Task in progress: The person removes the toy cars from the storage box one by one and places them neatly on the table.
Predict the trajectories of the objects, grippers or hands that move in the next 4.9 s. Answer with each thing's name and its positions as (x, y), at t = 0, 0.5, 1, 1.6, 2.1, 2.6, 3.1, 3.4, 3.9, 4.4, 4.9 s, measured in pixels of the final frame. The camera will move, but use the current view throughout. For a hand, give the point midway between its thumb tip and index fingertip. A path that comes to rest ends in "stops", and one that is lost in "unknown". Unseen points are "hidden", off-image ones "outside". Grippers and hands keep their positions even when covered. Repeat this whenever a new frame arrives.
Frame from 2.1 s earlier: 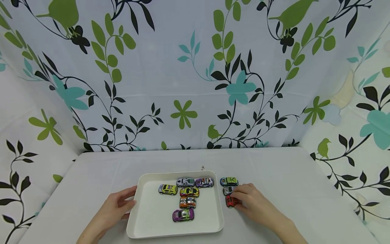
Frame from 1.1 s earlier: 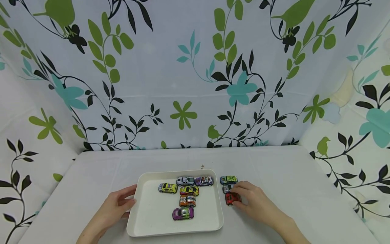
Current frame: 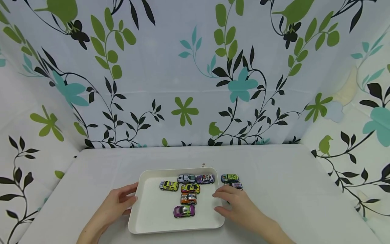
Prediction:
purple and green toy car: (185, 211) (185, 211) (185, 211) (185, 211) (186, 211) (188, 209) (202, 203) (209, 198) (218, 191) (228, 181) (236, 177)
right hand: (211, 202) (195, 208) (185, 210) (186, 211) (186, 211) (189, 210) (203, 205) (210, 199) (220, 193) (229, 184) (238, 180)

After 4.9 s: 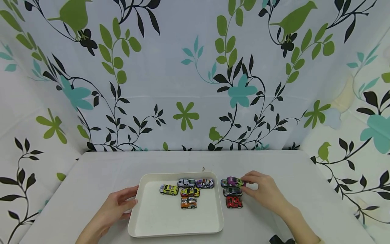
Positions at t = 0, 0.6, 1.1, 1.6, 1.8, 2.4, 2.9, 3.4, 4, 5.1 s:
purple and green toy car: (236, 182) (246, 180) stops
right hand: (237, 185) (246, 181) (248, 182) (248, 182) (248, 182) (238, 181) (216, 191) (199, 197) (191, 199) (189, 202)

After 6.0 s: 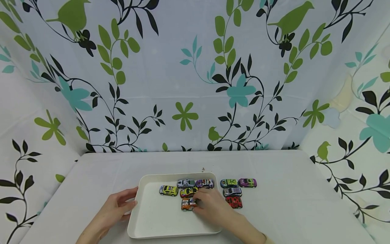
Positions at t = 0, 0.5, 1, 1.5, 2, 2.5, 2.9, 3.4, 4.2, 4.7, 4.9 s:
orange and white toy car: (190, 204) (193, 205) (199, 203) (208, 199) (222, 195) (235, 191) (245, 189) (249, 188) (250, 190) stops
right hand: (190, 204) (193, 204) (200, 202) (209, 200) (223, 196) (236, 192) (245, 190) (250, 190) stops

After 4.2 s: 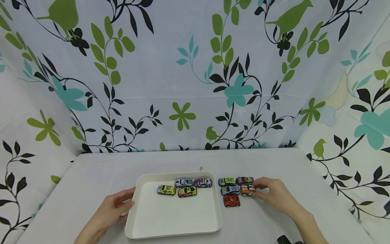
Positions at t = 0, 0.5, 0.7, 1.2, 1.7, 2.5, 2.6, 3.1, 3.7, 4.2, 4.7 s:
right hand: (249, 189) (248, 189) (248, 189) (249, 190) (249, 190) (246, 188) (246, 188) (239, 189) (228, 192) (212, 187) (198, 186)

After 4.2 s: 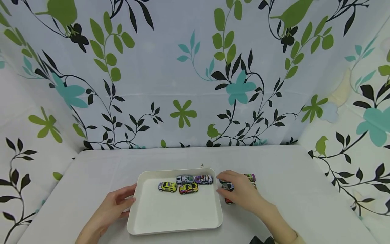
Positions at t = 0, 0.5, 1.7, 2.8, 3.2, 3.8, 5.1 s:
yellow toy car with red and black markings: (189, 188) (189, 188) (189, 188) (189, 190) (192, 190) (195, 188) (210, 187)
right hand: (213, 184) (199, 183) (186, 188) (188, 190) (190, 190) (195, 189) (210, 188)

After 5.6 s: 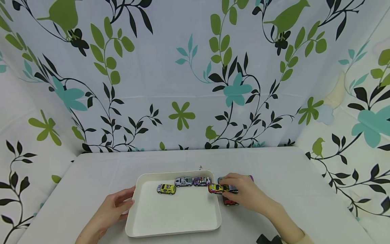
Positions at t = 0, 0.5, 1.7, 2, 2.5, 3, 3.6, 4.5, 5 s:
yellow toy car with red and black markings: (218, 189) (227, 188) (247, 191) (249, 194) (250, 196) stops
right hand: (217, 189) (227, 189) (247, 192) (248, 194) (249, 196) stops

